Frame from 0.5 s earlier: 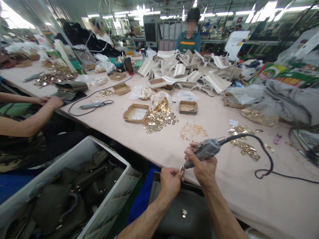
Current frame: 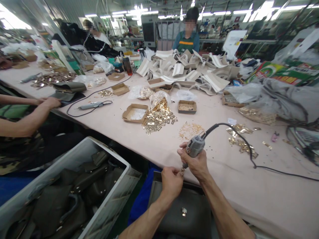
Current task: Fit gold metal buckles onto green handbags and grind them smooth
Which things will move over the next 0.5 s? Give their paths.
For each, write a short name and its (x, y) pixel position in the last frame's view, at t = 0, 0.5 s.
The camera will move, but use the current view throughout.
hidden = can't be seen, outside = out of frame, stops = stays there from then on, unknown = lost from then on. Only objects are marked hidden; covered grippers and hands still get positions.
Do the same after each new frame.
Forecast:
grey corded rotary tool: (193, 149) (200, 150)

